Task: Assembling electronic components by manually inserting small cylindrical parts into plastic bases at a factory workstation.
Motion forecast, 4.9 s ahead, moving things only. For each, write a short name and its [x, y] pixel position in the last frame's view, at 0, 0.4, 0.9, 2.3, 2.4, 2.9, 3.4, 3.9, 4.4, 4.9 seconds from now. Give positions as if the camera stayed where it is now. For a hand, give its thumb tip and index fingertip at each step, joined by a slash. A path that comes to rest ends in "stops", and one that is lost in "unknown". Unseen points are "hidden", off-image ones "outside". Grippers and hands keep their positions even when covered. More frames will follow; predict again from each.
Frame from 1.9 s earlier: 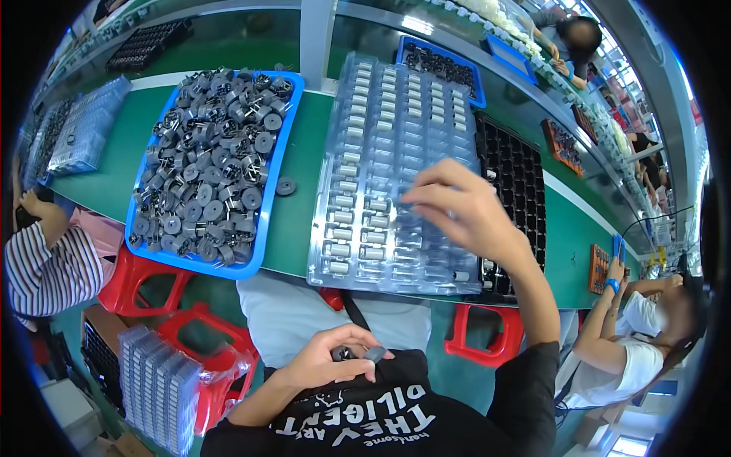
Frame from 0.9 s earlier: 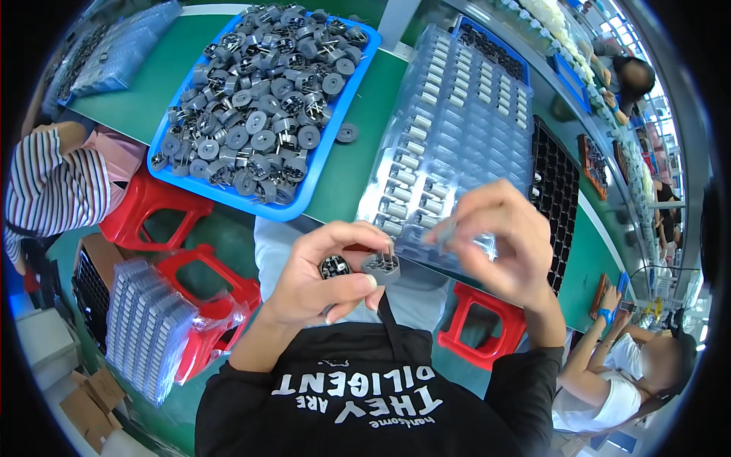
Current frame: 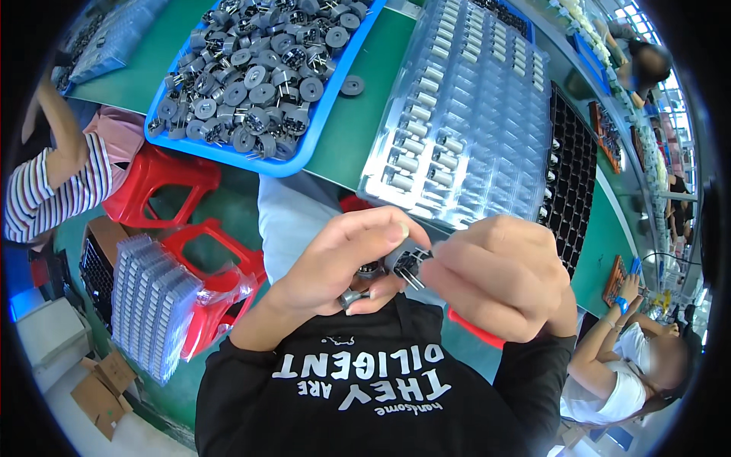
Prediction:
grey round plastic base: [409, 263] [413, 268] [415, 253] [548, 247] [547, 248] hidden hidden hidden hidden hidden
grey round plastic base: [369, 270] [375, 276] [383, 270] hidden hidden hidden hidden [394, 305] [403, 296] [514, 244]
grey round plastic base: [352, 298] [359, 302] [367, 299] hidden hidden hidden hidden hidden hidden [474, 227]
small silver cylindrical capacitor: [515, 231] [515, 231] [515, 231] [515, 231] [515, 231] [515, 231] [513, 229] [526, 233] [541, 237] [559, 242]
left hand: [392, 223]/[420, 249] [405, 236]/[424, 265] [406, 222]/[432, 250] [393, 362]/[402, 363] [394, 361]/[402, 364] [394, 330]/[402, 334] [392, 316]/[401, 310] [397, 316]/[402, 305] [398, 305]/[412, 289] [498, 281]/[514, 215]
right hand: [450, 278]/[442, 258] [445, 285]/[442, 278] [445, 277]/[440, 265] [550, 257]/[557, 256] [549, 259]/[556, 257] [546, 264]/[552, 263] [524, 246]/[527, 234] [520, 248]/[518, 234] [519, 249]/[523, 237] [555, 253]/[569, 236]

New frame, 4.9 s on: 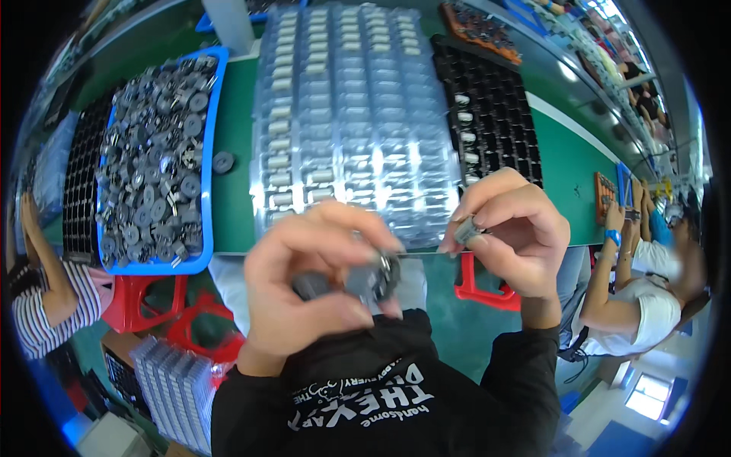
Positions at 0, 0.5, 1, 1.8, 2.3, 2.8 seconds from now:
grey round plastic base: [373, 278] [349, 267] [377, 282] [392, 277] [395, 272] [395, 271]
grey round plastic base: [311, 284] [324, 290] [318, 277] [332, 276] [333, 274] [340, 270]
small silver cylindrical capacitor: [466, 231] [433, 292] hidden hidden hidden hidden
left hand: [370, 321]/[358, 249] [282, 253]/[355, 234] [357, 277]/[377, 254] [371, 261]/[388, 250] [373, 262]/[388, 248] [378, 257]/[390, 248]
right hand: [469, 244]/[477, 219] [422, 298]/[445, 264] [405, 285]/[399, 267] [417, 278]/[417, 261] [417, 276]/[416, 256] [417, 282]/[409, 256]

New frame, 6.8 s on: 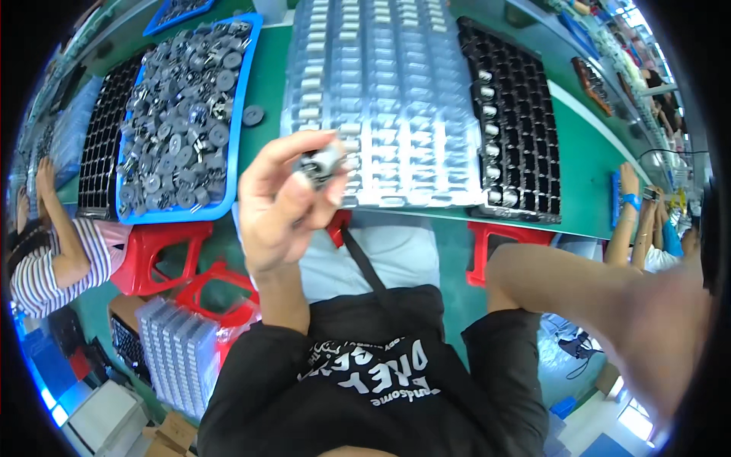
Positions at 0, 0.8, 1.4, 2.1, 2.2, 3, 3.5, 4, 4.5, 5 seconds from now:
grey round plastic base: [313, 169] [354, 153] [348, 194] [516, 179] stops
grey round plastic base: hidden [297, 170] [310, 180] [324, 189] [322, 176] [303, 151] [254, 148] [239, 184] [232, 181] [191, 211]
small silver cylindrical capacitor: [330, 154] [370, 142] [369, 198] [522, 175] [517, 175] [511, 175] stops
left hand: [298, 184]/[320, 126] [375, 197]/[347, 129] [315, 183]/[356, 171] [325, 179]/[327, 114] [317, 179]/[319, 110] [295, 179]/[284, 113] [231, 154]/[258, 117] [211, 157]/[254, 160] [196, 154]/[241, 178] [160, 190]/[201, 200]

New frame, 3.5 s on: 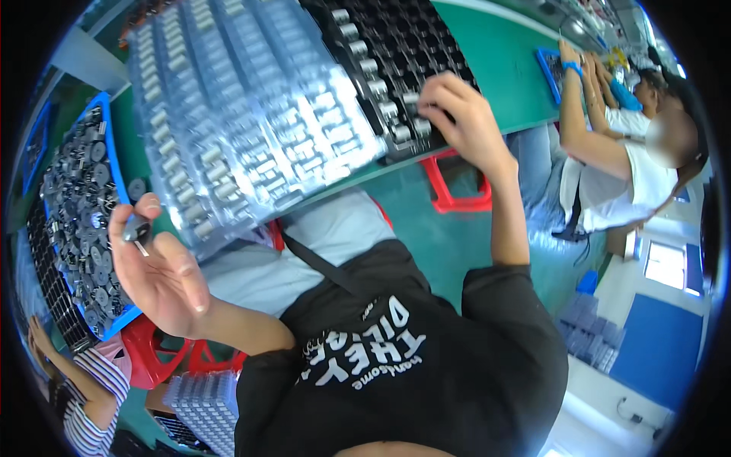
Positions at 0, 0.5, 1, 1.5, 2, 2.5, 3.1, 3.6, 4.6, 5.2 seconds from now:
grey round plastic base: [136, 230] [136, 276] [132, 275] [121, 318] [113, 336] [114, 362] [111, 357] [117, 283] [119, 305] [120, 274]
left hand: [122, 248]/[125, 201] [105, 268]/[131, 251] [97, 270]/[135, 270] [95, 314]/[120, 307] [93, 336]/[110, 324] [96, 371]/[98, 353] [88, 364]/[99, 345] [81, 304]/[109, 265] [94, 316]/[109, 263] [97, 297]/[98, 233]
right hand: [427, 110]/[429, 104] [425, 110]/[424, 99] [437, 112]/[436, 107] [383, 127]/[379, 123] [362, 139]/[358, 139] [339, 156]/[332, 155] [353, 194]/[353, 190] [357, 169]/[360, 157] [225, 145]/[211, 143] [222, 146]/[212, 145]

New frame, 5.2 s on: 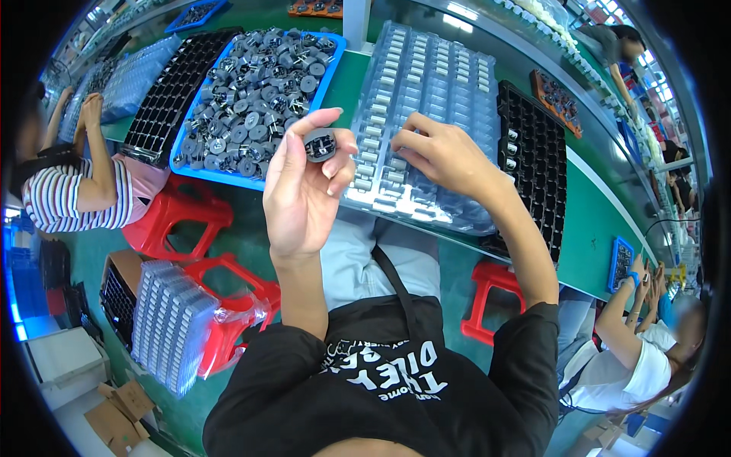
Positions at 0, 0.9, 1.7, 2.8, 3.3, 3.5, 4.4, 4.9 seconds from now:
grey round plastic base: [319, 145] [325, 144] [380, 157] [399, 194] [403, 195] [406, 198] [411, 187] [424, 193]
small silver cylindrical capacitor: [397, 162] hidden [417, 228] [411, 219] [412, 222] [418, 224] [423, 230] [429, 221]
left hand: [284, 135]/[332, 112] [304, 132]/[332, 119] [360, 147]/[383, 129] [376, 179]/[406, 170] [385, 181]/[413, 172] [391, 188]/[412, 169] [392, 163]/[420, 168] [414, 184]/[427, 170]
right hand: [407, 153]/[404, 147] [413, 192]/[412, 179] [423, 234]/[424, 213] [421, 221]/[421, 206] [421, 226]/[425, 210] [425, 228]/[434, 210] [427, 236]/[437, 213] [433, 227]/[445, 204]

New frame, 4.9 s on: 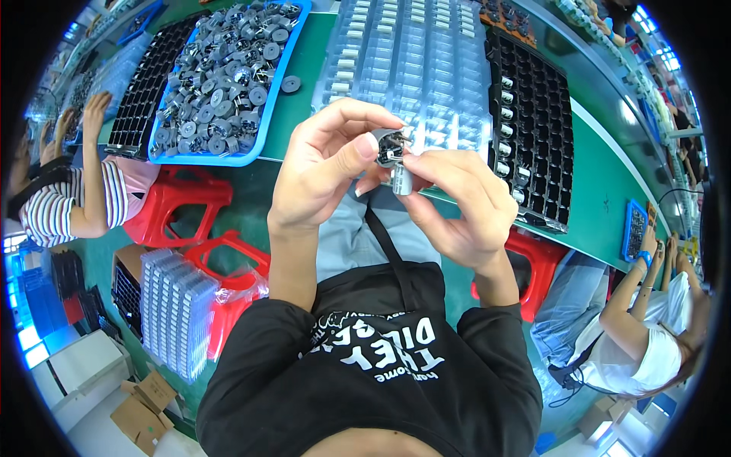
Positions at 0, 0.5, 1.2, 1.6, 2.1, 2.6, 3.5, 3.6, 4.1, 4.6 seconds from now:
grey round plastic base: [388, 147] [377, 146] [301, 123] [288, 116] [287, 116] [296, 127] [277, 136] [317, 133] [336, 131] [304, 123]
small silver cylindrical capacitor: [401, 181] [393, 172] [384, 161] [395, 120] [376, 118] [370, 123] [343, 124] [380, 125] [381, 157] [357, 136]
left hand: [371, 138]/[392, 121] [366, 161]/[368, 114] [266, 100]/[320, 106] [271, 122]/[291, 98] [266, 120]/[283, 100] [270, 128]/[291, 105] [251, 124]/[281, 105] [273, 115]/[314, 107] [283, 111]/[338, 102] [260, 105]/[309, 99]
right hand: [408, 187]/[413, 158] [398, 184]/[405, 152] [378, 174]/[388, 138] [388, 139]/[399, 101] [367, 136]/[380, 101] [363, 145]/[377, 106] [350, 151]/[367, 109] [377, 151]/[395, 109] [373, 172]/[393, 128] [351, 157]/[359, 109]

